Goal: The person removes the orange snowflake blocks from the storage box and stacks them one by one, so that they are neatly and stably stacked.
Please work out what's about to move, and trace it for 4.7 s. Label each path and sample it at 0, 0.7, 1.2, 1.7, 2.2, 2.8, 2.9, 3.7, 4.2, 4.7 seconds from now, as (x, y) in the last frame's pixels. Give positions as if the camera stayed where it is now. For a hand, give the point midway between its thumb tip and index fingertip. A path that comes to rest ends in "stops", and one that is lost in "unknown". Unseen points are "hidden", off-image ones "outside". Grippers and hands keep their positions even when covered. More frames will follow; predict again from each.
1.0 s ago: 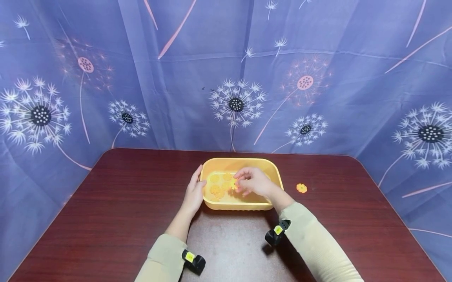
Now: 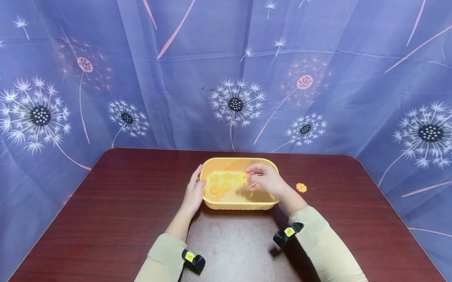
orange snowflake block: (244, 178) (252, 174) (264, 171) (276, 173) (284, 174) (295, 173) (297, 174) (303, 182) stops
right hand: (249, 175) (257, 172) (270, 170) (280, 172) (288, 173) (299, 172) (301, 172) (308, 180) stops

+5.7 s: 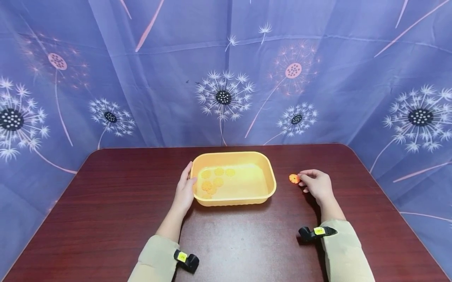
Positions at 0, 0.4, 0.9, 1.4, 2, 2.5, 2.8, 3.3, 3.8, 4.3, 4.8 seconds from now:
right hand: (302, 174) (301, 171) (291, 166) (281, 164) (262, 163) (247, 168) (238, 171) (230, 171) (230, 173) (230, 176) (232, 178)

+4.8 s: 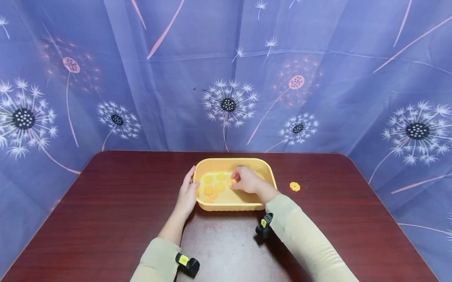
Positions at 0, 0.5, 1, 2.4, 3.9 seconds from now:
orange snowflake block: (234, 181) (233, 180) (232, 180) (239, 170) (261, 168)
right hand: (234, 183) (233, 182) (233, 182) (240, 171) (263, 169)

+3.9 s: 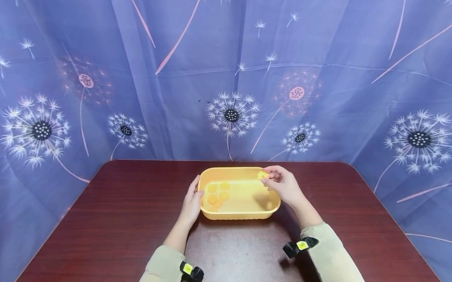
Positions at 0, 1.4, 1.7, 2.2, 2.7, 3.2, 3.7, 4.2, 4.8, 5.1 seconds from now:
orange snowflake block: (263, 175) (289, 179) (293, 180) (299, 183) (300, 186) (301, 188) (299, 192) stops
right hand: (265, 176) (291, 179) (295, 180) (301, 181) (304, 184) (306, 187) stops

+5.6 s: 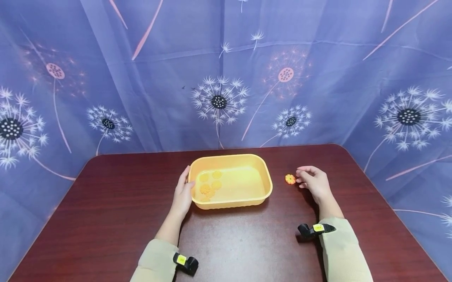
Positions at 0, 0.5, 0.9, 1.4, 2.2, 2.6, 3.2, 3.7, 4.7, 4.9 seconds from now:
right hand: (300, 171) (293, 166) (286, 164) (272, 164) (243, 164) (228, 169) (210, 186) (209, 196) stops

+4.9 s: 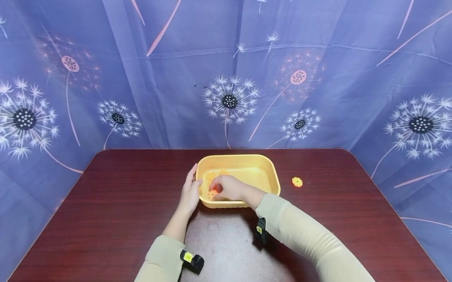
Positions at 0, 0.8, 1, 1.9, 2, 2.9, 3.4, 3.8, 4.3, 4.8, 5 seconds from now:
orange snowflake block: (213, 193) (215, 185) (217, 182) (226, 174) (230, 172) (241, 168) (251, 167) (256, 166) (264, 164) (273, 166) (278, 166)
right hand: (214, 195) (217, 186) (218, 183) (227, 173) (231, 172) (244, 168) (253, 165) (259, 163) (267, 162) (277, 163) (282, 164)

